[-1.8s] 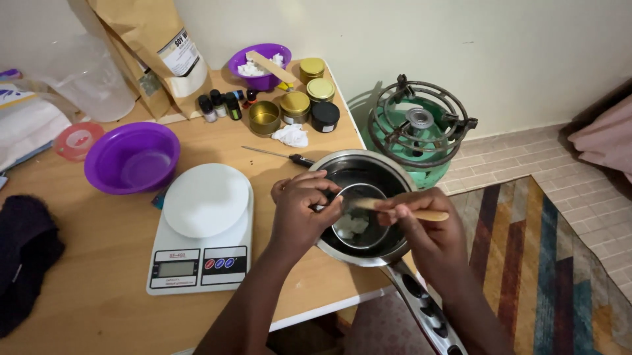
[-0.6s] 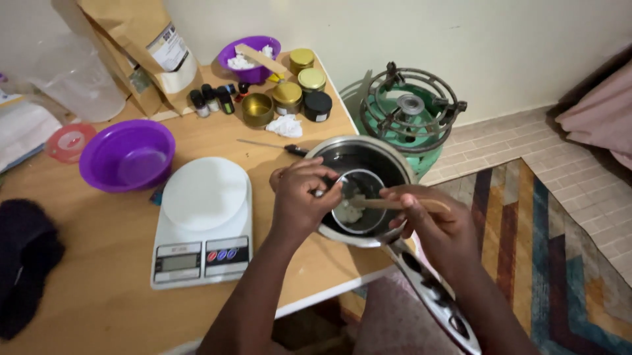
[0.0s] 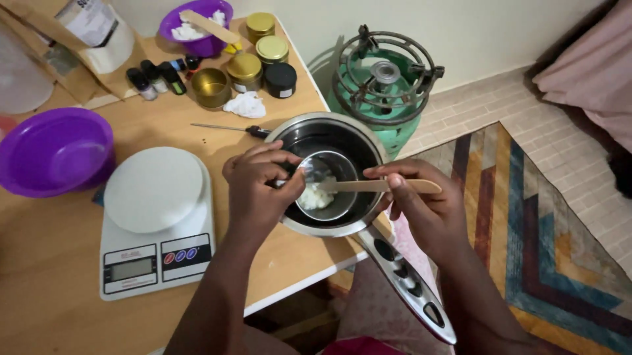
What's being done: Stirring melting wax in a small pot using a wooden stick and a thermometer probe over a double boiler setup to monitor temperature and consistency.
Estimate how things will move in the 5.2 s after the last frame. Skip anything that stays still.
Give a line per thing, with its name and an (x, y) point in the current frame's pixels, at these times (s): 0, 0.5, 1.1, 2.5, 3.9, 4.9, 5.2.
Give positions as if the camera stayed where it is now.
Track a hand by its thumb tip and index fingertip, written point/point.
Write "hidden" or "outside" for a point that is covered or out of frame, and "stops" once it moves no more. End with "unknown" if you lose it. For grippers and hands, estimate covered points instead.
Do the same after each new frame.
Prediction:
wooden stirring stick: (379, 186) (386, 182) (353, 198) (356, 181) (356, 180) (371, 180) (367, 172)
small metal melting pot: (326, 186) (327, 184) (321, 190) (322, 188) (326, 192) (330, 179) (336, 163)
left hand: (304, 174)/(292, 191) (305, 174)/(293, 189) (301, 174)/(287, 191) (300, 179)/(290, 194) (309, 173)/(294, 192) (311, 168)/(297, 182) (312, 147)/(299, 160)
right hand: (395, 175)/(380, 170) (408, 170)/(390, 168) (357, 200)/(341, 201) (358, 192)/(364, 187) (353, 178)/(361, 182) (358, 181)/(368, 177) (354, 172)/(364, 172)

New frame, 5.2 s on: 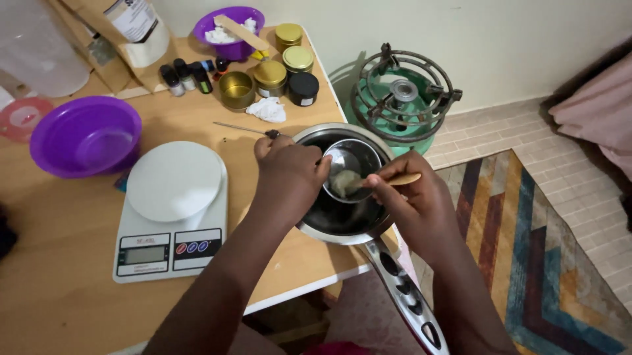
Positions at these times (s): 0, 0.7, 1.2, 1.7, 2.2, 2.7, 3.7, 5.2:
wooden stirring stick: (384, 181) (382, 180) (381, 184) (381, 181) (376, 180) (394, 177) (383, 189) (370, 180)
small metal melting pot: (352, 171) (344, 179) (343, 188) (339, 185) (337, 184) stops
left hand: (330, 153)/(316, 165) (325, 158)/(314, 174) (323, 167)/(312, 179) (318, 165)/(307, 180) (317, 160)/(305, 177) stops
right hand: (371, 181)/(381, 181) (376, 172)/(382, 168) (381, 168)/(389, 166) (392, 169)/(393, 146) (382, 168)/(391, 166) (408, 157)/(414, 155) (387, 171)/(397, 177) (377, 157)/(383, 166)

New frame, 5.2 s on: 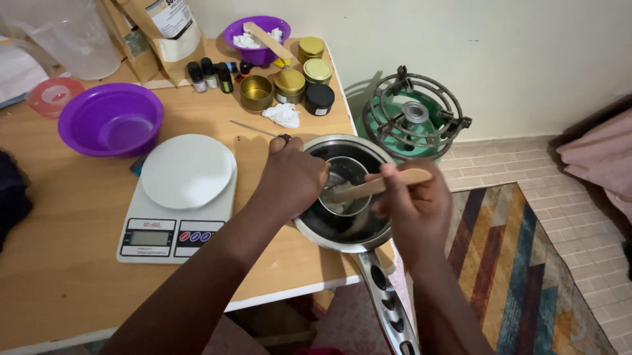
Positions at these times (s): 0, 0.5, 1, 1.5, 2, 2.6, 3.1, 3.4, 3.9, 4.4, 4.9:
wooden stirring stick: (378, 186) (382, 179) (398, 175) (374, 185) (391, 173) (378, 185) (394, 172) (372, 171) (378, 180) (394, 220) (406, 239)
right hand: (387, 165)/(392, 175) (383, 166)/(387, 176) (417, 156)/(416, 164) (374, 169)/(382, 181) (403, 155)/(407, 163) (381, 164)/(384, 181) (407, 152)/(406, 164) (372, 155)/(379, 163) (404, 164)/(385, 165) (409, 235)/(407, 234) (423, 263)/(432, 264)

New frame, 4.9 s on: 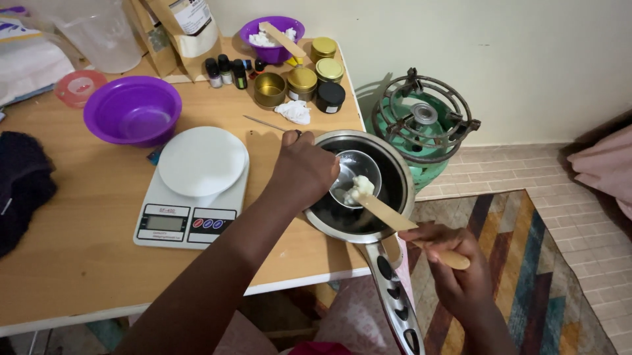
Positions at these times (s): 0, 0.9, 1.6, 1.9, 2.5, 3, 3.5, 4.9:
wooden stirring stick: (410, 229) (415, 199) (442, 212) (451, 216) (426, 185) (402, 171) (379, 183) (398, 188)
right hand: (426, 252)/(434, 253) (461, 201)/(458, 192) (487, 216)/(495, 211) (499, 223)/(505, 216) (447, 177)/(438, 174) (425, 159)/(427, 149) (389, 184)/(386, 183) (396, 185)/(392, 190)

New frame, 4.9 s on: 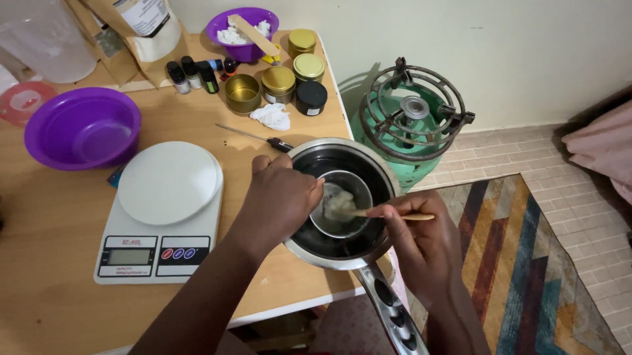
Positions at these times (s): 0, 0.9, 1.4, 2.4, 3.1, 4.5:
wooden stirring stick: (389, 215) (402, 206) (391, 204) (397, 209) (392, 224) (383, 218)
right hand: (386, 212)/(382, 216) (418, 196)/(420, 199) (401, 203)/(404, 200) (418, 208)/(422, 208) (404, 213)/(406, 214) (402, 216)/(402, 216)

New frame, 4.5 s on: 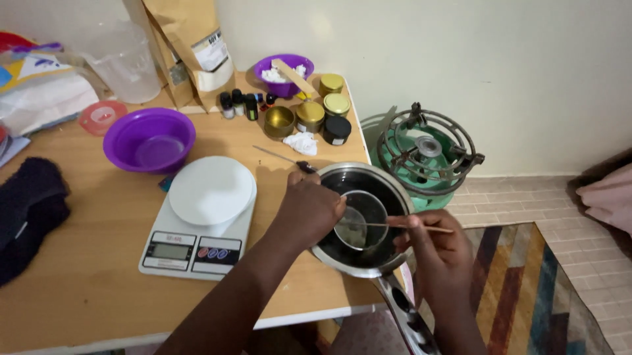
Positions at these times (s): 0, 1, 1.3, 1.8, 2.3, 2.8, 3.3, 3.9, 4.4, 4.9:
wooden stirring stick: (397, 226) (391, 222) (393, 221) (389, 228) (395, 214) (386, 222) (392, 218) (398, 222) (392, 213) (409, 220)
small metal melting pot: (359, 220) (360, 221) (360, 221) (360, 221) (359, 220) (359, 222) (362, 216) (372, 212) (364, 220) (366, 215)
right hand: (413, 224)/(413, 225) (401, 218)/(400, 224) (401, 226)/(404, 228) (402, 223)/(402, 226) (398, 213)/(399, 215) (400, 205)/(386, 212) (406, 213)/(398, 214) (410, 216)/(397, 216) (404, 204)/(395, 201) (435, 206)/(426, 206)

